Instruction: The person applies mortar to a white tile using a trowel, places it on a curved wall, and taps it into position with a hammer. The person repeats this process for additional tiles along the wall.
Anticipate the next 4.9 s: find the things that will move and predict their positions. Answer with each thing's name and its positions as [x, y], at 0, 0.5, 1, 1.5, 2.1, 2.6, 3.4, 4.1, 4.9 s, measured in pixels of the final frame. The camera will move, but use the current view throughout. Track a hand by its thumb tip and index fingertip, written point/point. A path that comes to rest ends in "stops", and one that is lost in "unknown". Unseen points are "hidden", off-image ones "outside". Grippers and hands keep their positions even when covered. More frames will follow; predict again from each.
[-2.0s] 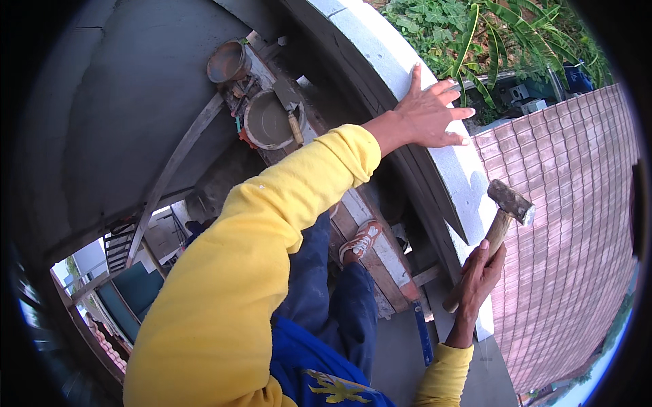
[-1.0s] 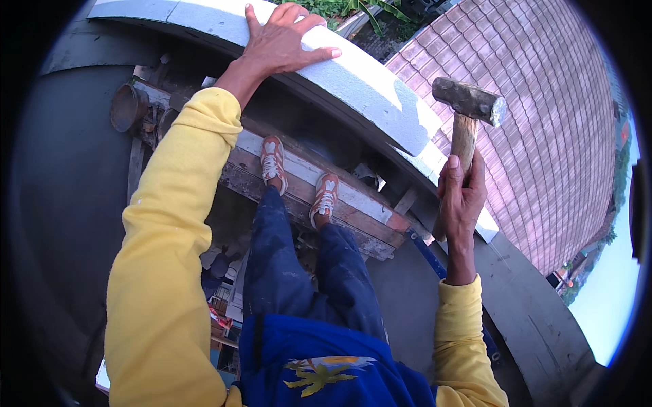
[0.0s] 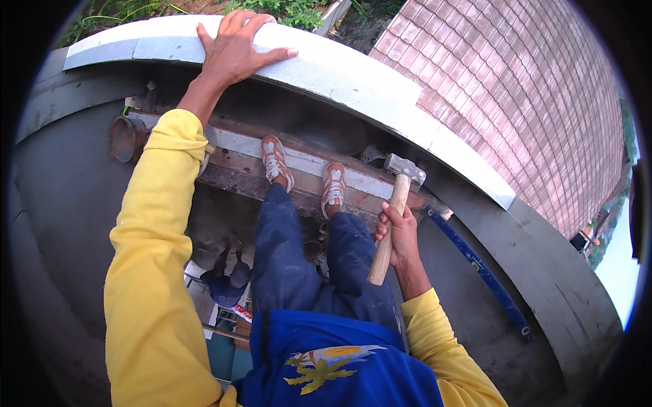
small sledgehammer with wooden handle: [397, 198] [405, 160] [410, 166] [409, 211] [397, 209] [351, 169] [246, 168] stops
trowel with wooden handle: [185, 130] [185, 130] [185, 130] [185, 130] [185, 130] [185, 130] [185, 130] [198, 88] [301, 92]
left hand: [285, 56]/[267, 21] [287, 57]/[267, 23] [302, 57]/[276, 21] [307, 45]/[274, 7] [262, 58]/[228, 63] [288, 225]/[270, 215] [307, 257]/[297, 253] [305, 257]/[296, 251] [326, 267]/[313, 262]
right hand: [384, 202]/[390, 205] [391, 154]/[396, 158] [397, 159]/[402, 164] [395, 225]/[403, 221] [384, 228]/[394, 220] [358, 194]/[355, 171] [237, 163]/[239, 156] [220, 106]/[225, 95] [311, 115]/[321, 107]

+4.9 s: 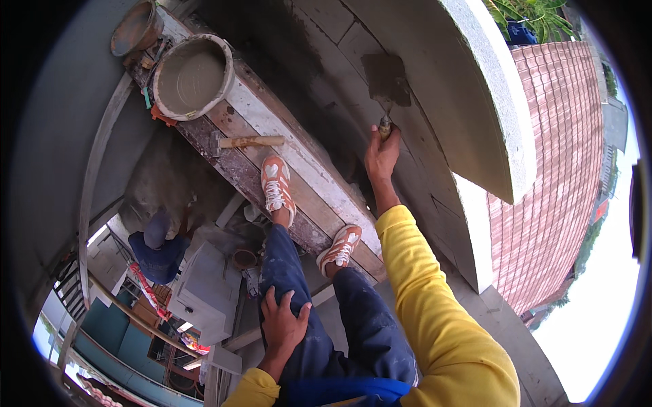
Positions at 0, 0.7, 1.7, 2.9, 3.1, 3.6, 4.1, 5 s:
trowel with wooden handle: [387, 97] [456, 231] [491, 236] [569, 180] [544, 146] [500, 139] [402, 12] [418, 28]
left hand: [309, 308]/[291, 295] [305, 307]/[289, 293] [288, 287]/[275, 266] outside outside outside outside outside
right hand: [375, 127]/[387, 125] [429, 250]/[436, 248] [461, 248]/[462, 244] [549, 229]/[550, 223] [542, 191]/[543, 187] [502, 169]/[502, 163] [420, 31]/[425, 39] [439, 54]/[438, 54]

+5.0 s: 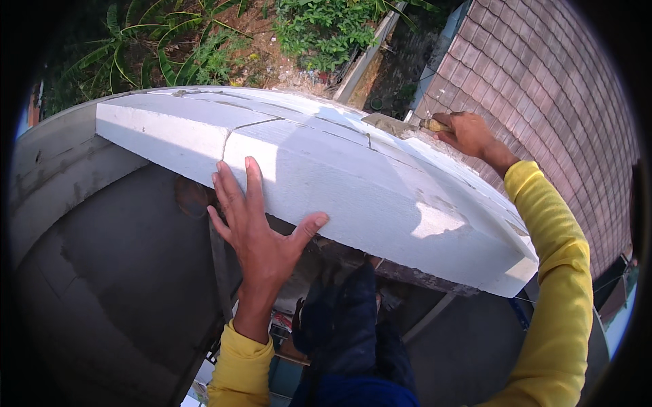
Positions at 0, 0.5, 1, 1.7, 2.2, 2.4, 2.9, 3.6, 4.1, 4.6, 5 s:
trowel with wooden handle: [404, 127] [361, 125] [294, 105] [247, 84] [231, 88] [200, 88] [197, 65] [449, 321] [383, 273] [336, 264] [395, 288]
mortar bucket with teal handle grip: [262, 227] [262, 227] [262, 227] [262, 227] [262, 227] [262, 227] [262, 227] [262, 227] [262, 227] [262, 227] [280, 223]
left hand: [325, 216]/[247, 162] [325, 223]/[245, 166] [331, 224]/[249, 167] [335, 223]/[256, 167] [339, 224]/[268, 170] unknown
right hand: [437, 136]/[439, 123] [379, 127]/[386, 119] [311, 105]/[321, 97] [264, 80]/[269, 67] [247, 86]/[253, 76] [219, 84]/[225, 74] [246, 58]/[249, 33] [469, 352]/[474, 337] [402, 298]/[407, 282] [350, 290]/[355, 276] [390, 315]/[395, 305]

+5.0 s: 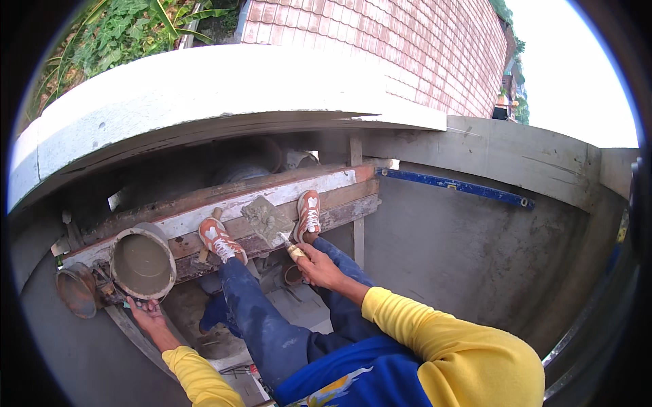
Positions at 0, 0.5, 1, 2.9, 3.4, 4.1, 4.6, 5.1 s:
trowel with wooden handle: [276, 232] [348, 231] [391, 234] [374, 202] [357, 203] [366, 215] [383, 197] [359, 107]
mortar bucket with teal handle grip: [143, 264] [226, 228] [368, 189] [367, 196] stops
left hand: [126, 295]/[136, 296] [220, 256]/[222, 269] [369, 205]/[356, 215] [347, 191]/[335, 186] [342, 264]/[319, 248] [336, 257]/[317, 241] [337, 255]/[315, 244] [334, 259]/[313, 251]
right hand: [295, 259]/[294, 249] [347, 251]/[342, 251] [388, 247]/[382, 248] [369, 209]/[367, 210] [359, 207]/[355, 216] [368, 225]/[362, 233] [387, 214]/[382, 220] [381, 126]/[383, 115]

